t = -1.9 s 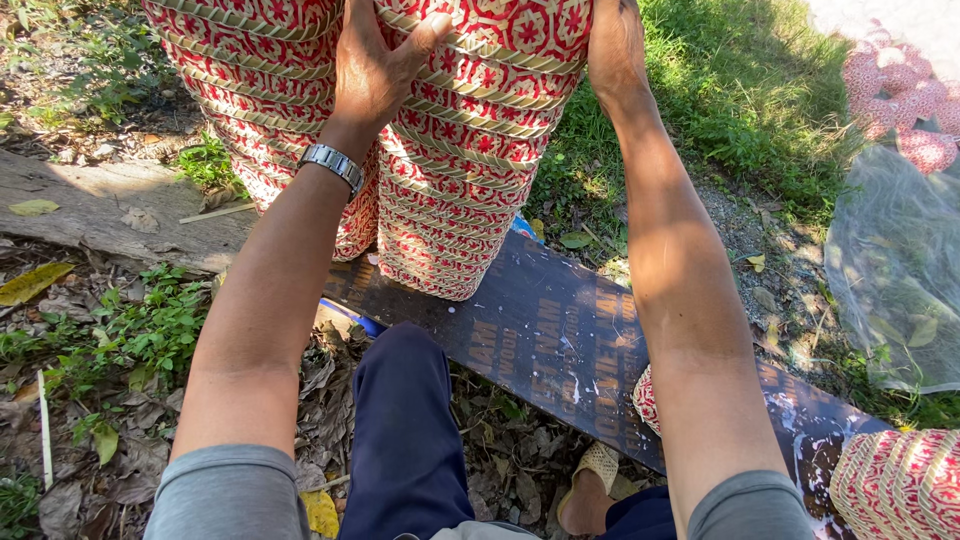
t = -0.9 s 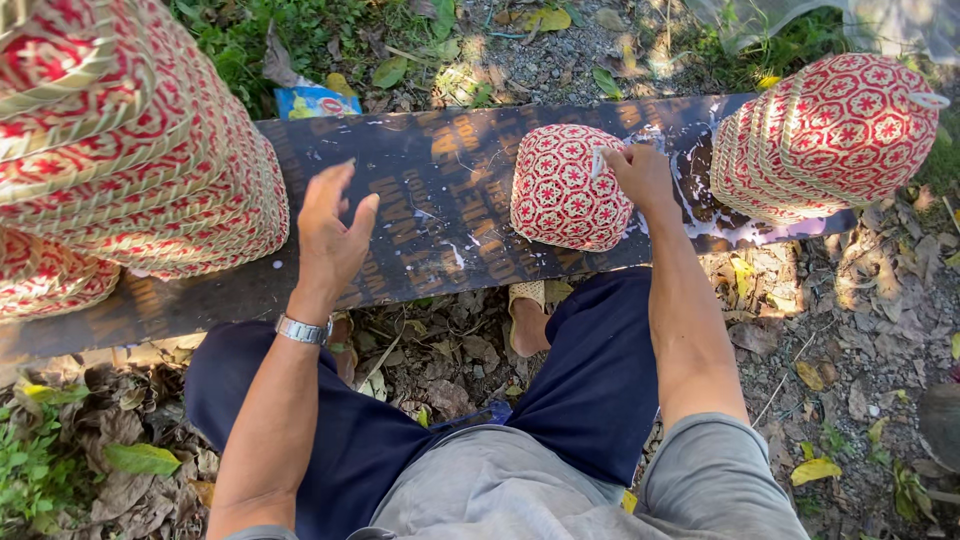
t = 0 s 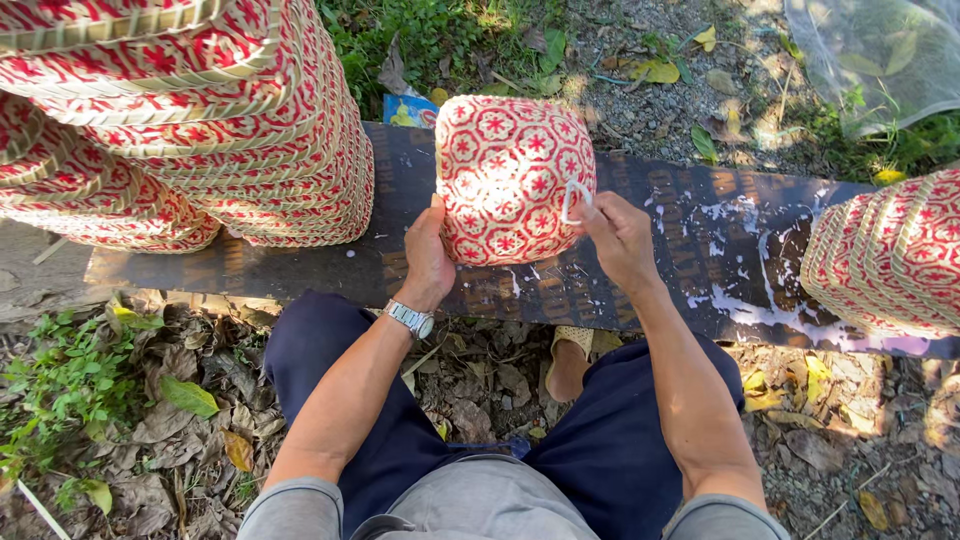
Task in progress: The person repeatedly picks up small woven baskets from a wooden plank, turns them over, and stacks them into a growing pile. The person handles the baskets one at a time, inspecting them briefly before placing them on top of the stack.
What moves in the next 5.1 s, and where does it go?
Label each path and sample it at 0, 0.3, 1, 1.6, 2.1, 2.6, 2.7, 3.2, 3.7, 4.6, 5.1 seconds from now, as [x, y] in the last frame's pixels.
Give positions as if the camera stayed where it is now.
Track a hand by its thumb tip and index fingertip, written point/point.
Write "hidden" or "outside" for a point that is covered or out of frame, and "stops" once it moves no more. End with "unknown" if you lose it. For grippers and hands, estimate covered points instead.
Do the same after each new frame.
red-patterned woven basket with white loop: [513, 180] [510, 176] [517, 155] [488, 198] [490, 188] [492, 191] [492, 193] [504, 195] [511, 199] [499, 189] [551, 195]
left hand: [436, 200]/[459, 198] [418, 200]/[444, 186] [391, 180]/[413, 168] [429, 218]/[417, 164] [430, 222]/[411, 162] [450, 227]/[427, 177] [449, 227]/[424, 174] [449, 238]/[423, 175] [454, 242]/[426, 177] [444, 224]/[426, 174] [526, 313]/[531, 269]
right hand: [595, 204]/[583, 211] [642, 177]/[624, 162] [544, 244]/[559, 228] [512, 252]/[506, 214] [527, 189]/[520, 160] [579, 174]/[605, 143] [576, 181]/[589, 151] [553, 177]/[542, 148] [544, 181]/[533, 157] [603, 200]/[631, 164] [623, 227]/[613, 221]

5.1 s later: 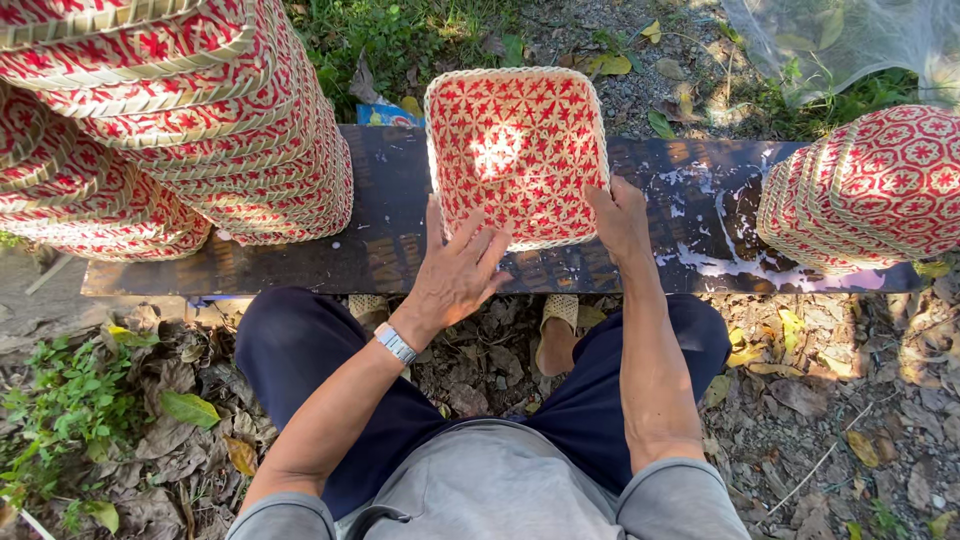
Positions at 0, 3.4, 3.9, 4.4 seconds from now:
right hand: [589, 184]/[580, 182] outside outside outside

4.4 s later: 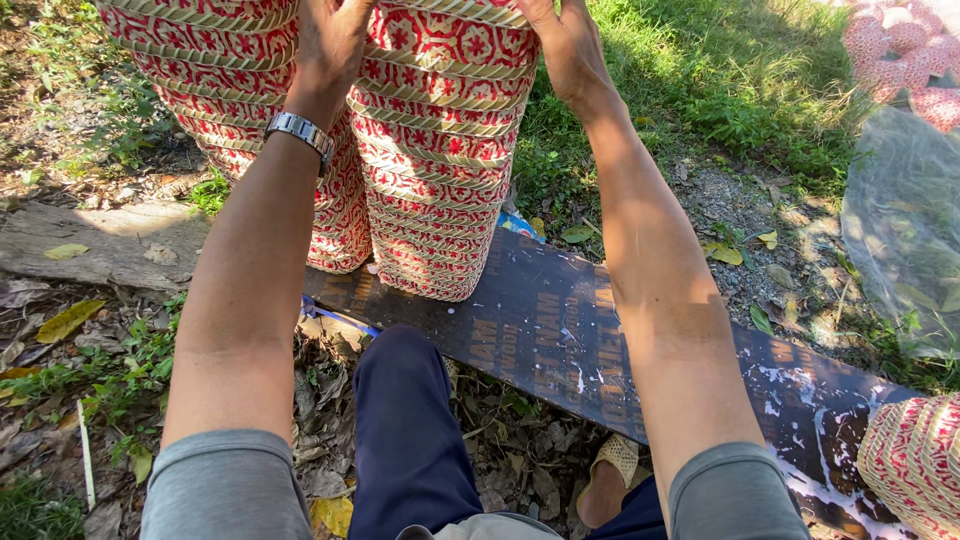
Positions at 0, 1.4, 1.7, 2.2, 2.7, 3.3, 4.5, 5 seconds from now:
short stack of red-patterned woven baskets: [915, 465] [915, 465] [915, 465] outside [823, 313] [698, 304] [906, 403] [906, 403]
red-patterned woven basket with white loop: hidden hidden hidden hidden hidden hidden [618, 274] [654, 288]
right hand: outside outside outside outside outside [879, 284]/[882, 300] outside [762, 311]/[716, 287]

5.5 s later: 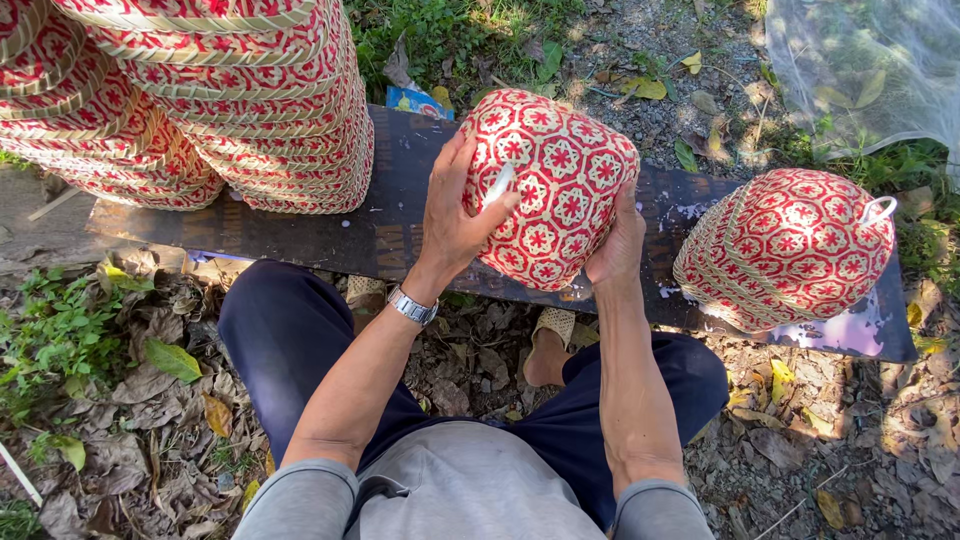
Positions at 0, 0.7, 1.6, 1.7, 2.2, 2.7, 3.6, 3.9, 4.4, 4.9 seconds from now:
red-patterned woven basket with white loop: [547, 187] [550, 192] [513, 158] [524, 160] [540, 167] [522, 161] [534, 153] [521, 134] [538, 153] [544, 167]
left hand: [514, 199]/[470, 135] [461, 174]/[443, 144] [442, 198]/[422, 141] [446, 205]/[429, 143] [458, 203]/[444, 144] [445, 201]/[431, 144] [447, 188]/[443, 143] [440, 190]/[457, 171] [454, 205]/[495, 204] [474, 199]/[491, 190]
right hand: [633, 183]/[599, 170] [600, 185]/[597, 179] [536, 215]/[533, 189] [547, 201]/[538, 175] [529, 183]/[512, 154] [562, 177]/[556, 159] [596, 195]/[612, 154] [624, 194]/[602, 175] [609, 193]/[601, 186] [591, 119]/[616, 113]

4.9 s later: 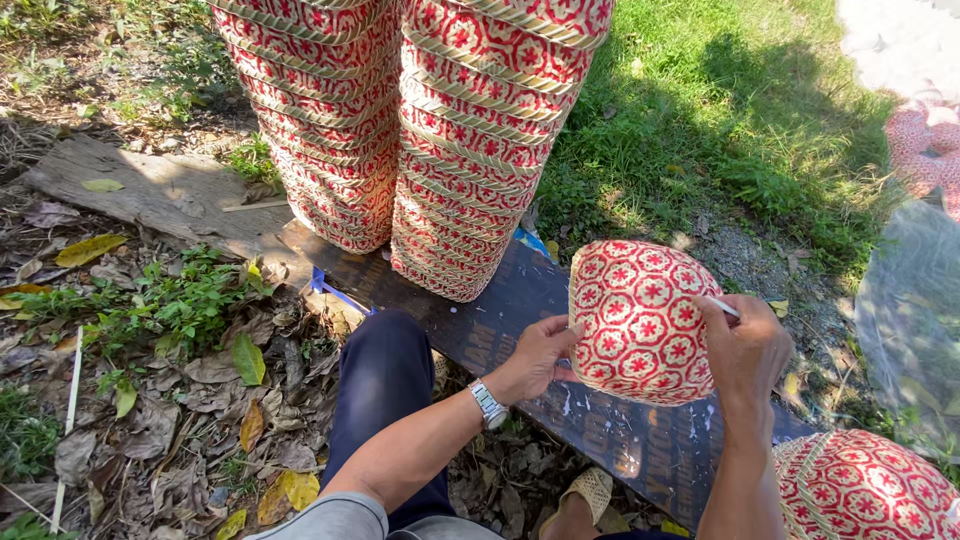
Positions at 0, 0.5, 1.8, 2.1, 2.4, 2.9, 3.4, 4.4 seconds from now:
short stack of red-patterned woven baskets: [867, 489] [867, 489] [867, 489] [867, 489] [867, 489] [867, 489] [867, 489] [927, 464]
red-patterned woven basket with white loop: [648, 321] [707, 190] hidden hidden hidden hidden hidden hidden
left hand: [581, 323]/[593, 322] [573, 195]/[601, 180] unknown
right hand: [701, 300]/[721, 303] [826, 277]/[886, 243] unknown

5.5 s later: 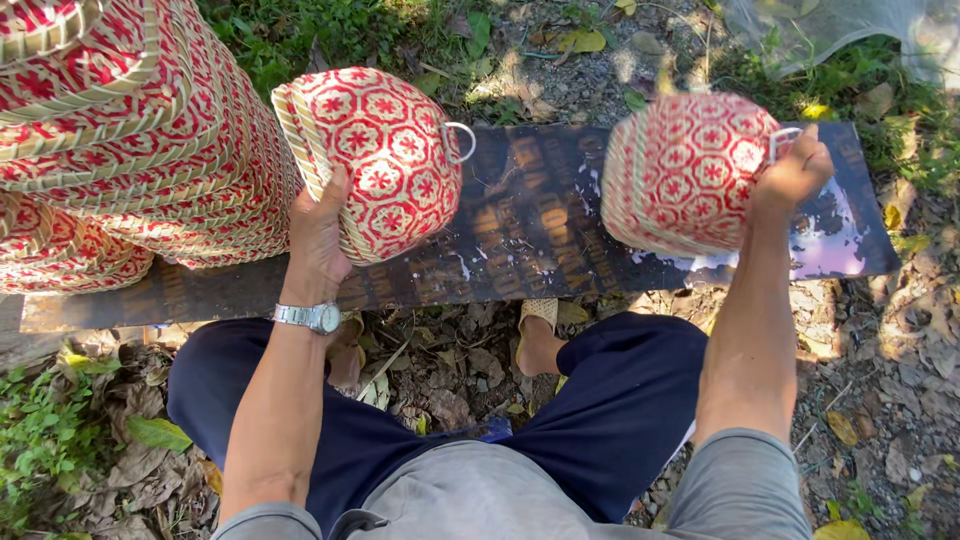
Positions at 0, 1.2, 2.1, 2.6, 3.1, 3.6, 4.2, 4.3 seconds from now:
short stack of red-patterned woven baskets: [690, 174] [735, 214] stops
red-patterned woven basket with white loop: [372, 162] [441, 186] [388, 171] [385, 179] [411, 170] [426, 180] [424, 221] [422, 219]
red-patterned woven basket with white loop: hidden hidden [634, 127] [580, 192] [585, 172] [594, 181] stops
left hand: [339, 171]/[350, 157] [440, 191]/[463, 200] [351, 169]/[375, 165] [337, 172]/[360, 157] [340, 169]/[371, 151] [339, 184]/[360, 180] [370, 180]/[375, 192] [390, 186]/[373, 181]
right hand: [810, 128]/[786, 151] [460, 205]/[471, 167] [642, 162]/[651, 116] [562, 221]/[556, 192] [520, 163]/[516, 156] [518, 161]/[491, 159] [490, 193]/[476, 208] [485, 194]/[477, 207]

